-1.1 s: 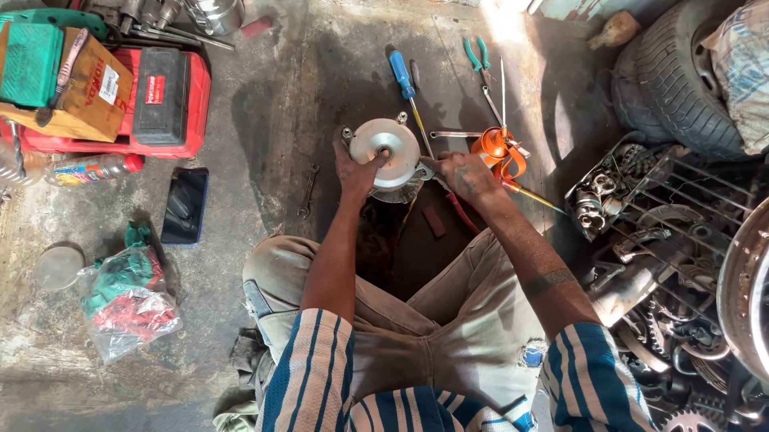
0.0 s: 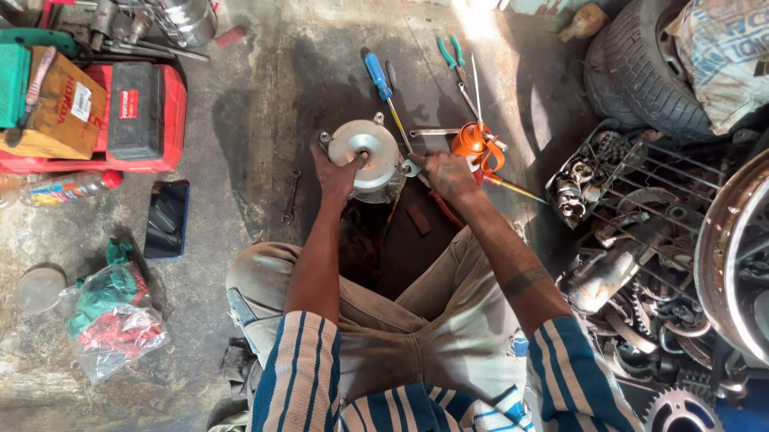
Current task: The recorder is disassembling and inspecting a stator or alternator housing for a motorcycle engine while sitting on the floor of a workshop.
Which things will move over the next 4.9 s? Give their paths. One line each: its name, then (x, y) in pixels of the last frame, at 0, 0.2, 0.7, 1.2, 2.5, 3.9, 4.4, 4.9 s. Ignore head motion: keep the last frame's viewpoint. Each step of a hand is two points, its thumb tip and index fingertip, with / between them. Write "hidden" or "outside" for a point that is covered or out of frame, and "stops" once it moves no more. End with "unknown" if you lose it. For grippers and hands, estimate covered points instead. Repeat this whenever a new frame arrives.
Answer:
round silver metal housing: (364, 155) (366, 154) (366, 151) (377, 144) (382, 148) stops
silver open-ended wrench: (430, 166) (430, 160) (434, 178) (426, 194) (444, 164) (455, 113) (450, 126) (470, 144)
left hand: (367, 156)/(321, 129) (368, 156)/(321, 129) (368, 154)/(325, 125) (375, 155)/(356, 133) (384, 159)/(366, 119) stops
right hand: (432, 165)/(411, 149) (432, 164)/(408, 152) (414, 181)/(411, 165) (418, 161)/(418, 167) (426, 160)/(434, 146) (443, 146)/(428, 133) (439, 140)/(427, 129) (443, 144)/(444, 138)

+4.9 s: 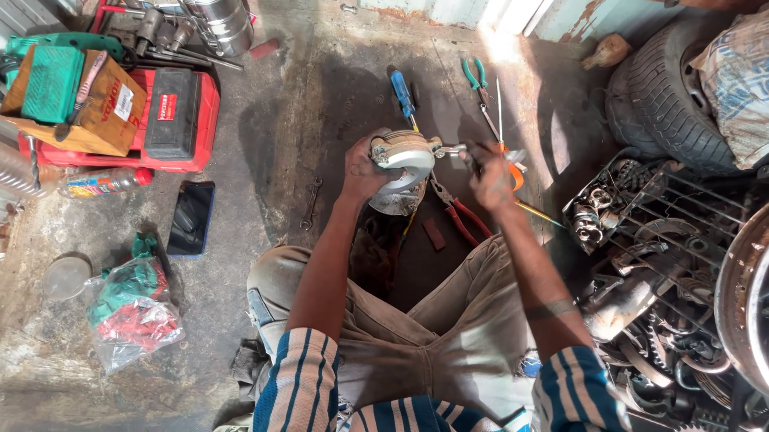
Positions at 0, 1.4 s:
silver open-ended wrench: (489, 158) (462, 115)
right hand: (462, 157)/(463, 151) (455, 148)/(442, 141)

